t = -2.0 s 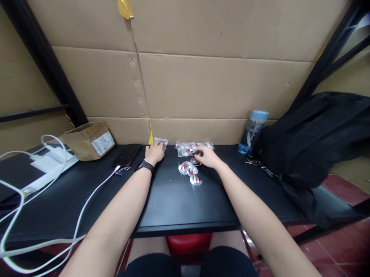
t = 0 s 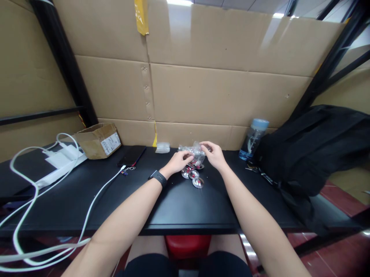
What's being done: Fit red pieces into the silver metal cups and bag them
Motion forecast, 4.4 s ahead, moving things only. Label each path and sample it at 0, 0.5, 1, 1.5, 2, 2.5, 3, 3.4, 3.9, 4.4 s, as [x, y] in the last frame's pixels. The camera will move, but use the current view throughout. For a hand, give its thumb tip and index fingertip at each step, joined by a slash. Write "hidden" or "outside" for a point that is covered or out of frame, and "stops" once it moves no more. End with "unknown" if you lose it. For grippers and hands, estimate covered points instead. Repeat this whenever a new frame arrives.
small clear plastic bag: [198, 154] [197, 147] [193, 146] [163, 146] stops
small clear plastic bag: hidden hidden hidden [205, 152] [205, 152] [208, 154] [197, 155] [197, 154] [196, 148] [195, 146]
left hand: [194, 157]/[194, 158] [192, 153]/[190, 148] [188, 156]/[193, 157] [166, 154]/[169, 152] [166, 154]/[167, 148] [174, 153]/[175, 148] [194, 159]/[195, 155] [193, 156]/[194, 157] [189, 151]/[188, 144] [193, 157]/[196, 156]
right hand: [201, 147]/[199, 145] [201, 151]/[204, 142] [198, 153]/[201, 144] [207, 159]/[205, 152] [206, 158]/[203, 150] [210, 153]/[208, 152] [199, 150]/[200, 157] [200, 147]/[197, 151] [199, 150]/[203, 141] [198, 150]/[201, 142]

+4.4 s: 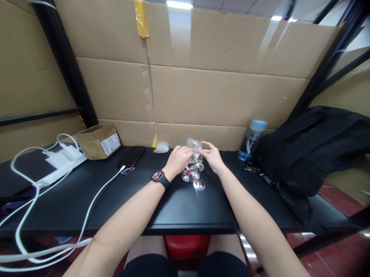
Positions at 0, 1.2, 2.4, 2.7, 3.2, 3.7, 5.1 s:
small clear plastic bag: [194, 146] [163, 145] [162, 146] [162, 146] [162, 146] [162, 146] hidden
small clear plastic bag: hidden [209, 153] [193, 156] [192, 150] [193, 149] [193, 150] [162, 146]
left hand: [192, 157]/[195, 157] [168, 154]/[167, 151] [194, 163]/[194, 158] [191, 154]/[192, 157] [187, 153]/[188, 149] [189, 157]/[190, 143] [166, 155]/[166, 149]
right hand: [197, 151]/[200, 143] [211, 158]/[207, 153] [195, 151]/[192, 152] [195, 153]/[195, 146] [196, 153]/[196, 151] [197, 154]/[198, 144] [202, 155]/[203, 154]

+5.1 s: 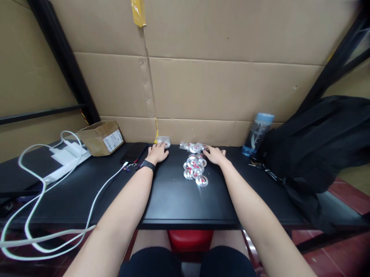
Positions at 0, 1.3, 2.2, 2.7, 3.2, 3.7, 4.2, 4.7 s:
small clear plastic bag: [198, 148] [203, 150] [199, 149] [199, 146] [198, 147] [192, 145] [193, 143] [162, 142]
left hand: [168, 151]/[167, 145] [177, 154]/[180, 148] [195, 153]/[195, 148] [195, 150]/[196, 149] [196, 150]/[195, 144] [194, 151]/[191, 133] [192, 153]/[196, 151] [162, 147]/[165, 146]
right hand: [205, 151]/[205, 150] [202, 151]/[207, 150] [202, 145]/[198, 145] [202, 140]/[198, 141] [205, 139]/[205, 136] [197, 151]/[196, 146] [197, 152]/[197, 137] [211, 151]/[209, 144]

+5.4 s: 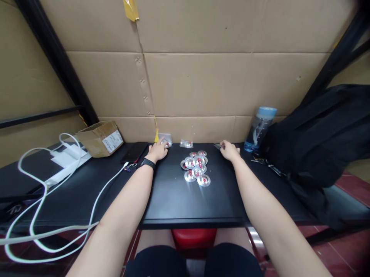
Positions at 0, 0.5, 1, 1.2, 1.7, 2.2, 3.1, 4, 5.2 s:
small clear plastic bag: [219, 145] [205, 141] [193, 146] [193, 146] [193, 147] [194, 146] [197, 143] [192, 143] [166, 140]
left hand: [165, 149]/[168, 145] [169, 146]/[171, 143] [193, 160]/[194, 146] [193, 159]/[195, 146] [192, 160]/[197, 145] [194, 148]/[196, 146] [198, 147]/[199, 141] [188, 151]/[192, 152] [168, 146]/[170, 146]
right hand: [222, 149]/[220, 145] [206, 143]/[207, 137] [198, 142]/[200, 144] [200, 140]/[199, 141] [200, 138]/[198, 139] [200, 139]/[198, 135] [200, 144]/[203, 141] [198, 146]/[197, 138] [200, 147]/[197, 143]

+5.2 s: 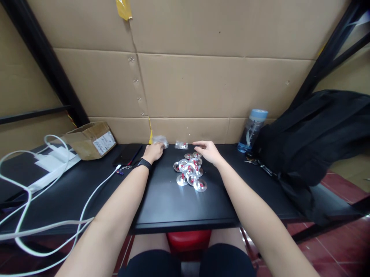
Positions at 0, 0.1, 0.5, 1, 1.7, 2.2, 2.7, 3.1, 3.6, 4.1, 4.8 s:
small clear plastic bag: [182, 145] [182, 145] [182, 145] [178, 145] [194, 148] [191, 151] [191, 145] [188, 142] [186, 144] [178, 142] [160, 141]
left hand: [163, 147]/[165, 148] [162, 145]/[165, 147] [161, 145]/[164, 144] [160, 148]/[166, 139] [166, 145]/[169, 144] [188, 155]/[188, 153] [187, 150]/[187, 150] [185, 147]/[181, 143] [185, 147]/[183, 134] [178, 148]/[182, 149] [165, 151]/[165, 148]
right hand: [195, 148]/[192, 144] [194, 149]/[191, 145] [189, 148]/[185, 146] [181, 149]/[178, 146] [195, 146]/[197, 145] [193, 145]/[193, 148] [193, 143]/[194, 139] [193, 144]/[199, 140] [191, 150]/[191, 138] [192, 146]/[194, 134] [202, 153]/[195, 151]

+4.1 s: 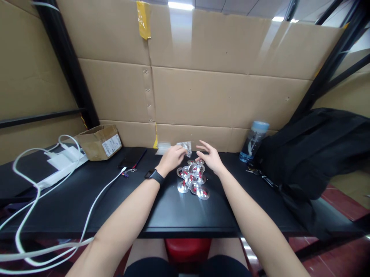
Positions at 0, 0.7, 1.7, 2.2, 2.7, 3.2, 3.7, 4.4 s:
small clear plastic bag: [184, 148] [165, 146] stops
silver metal cup: hidden [200, 161] [192, 156] [192, 155] [208, 157] hidden hidden hidden
small red piece: hidden hidden [191, 154] [189, 153] [180, 158] [183, 161] hidden hidden
left hand: [183, 154]/[186, 155] [170, 156]/[169, 153] [188, 156]/[190, 155] [190, 155]/[190, 157] [178, 158]/[178, 160] [179, 160]/[179, 162] [184, 157]/[186, 156] [188, 155]/[190, 154]
right hand: [197, 153]/[199, 141] [205, 160]/[198, 158] [193, 152]/[193, 154] [190, 154]/[193, 155] [205, 161]/[207, 157] [197, 158]/[195, 161] [195, 153]/[191, 155] [190, 159]/[190, 149]

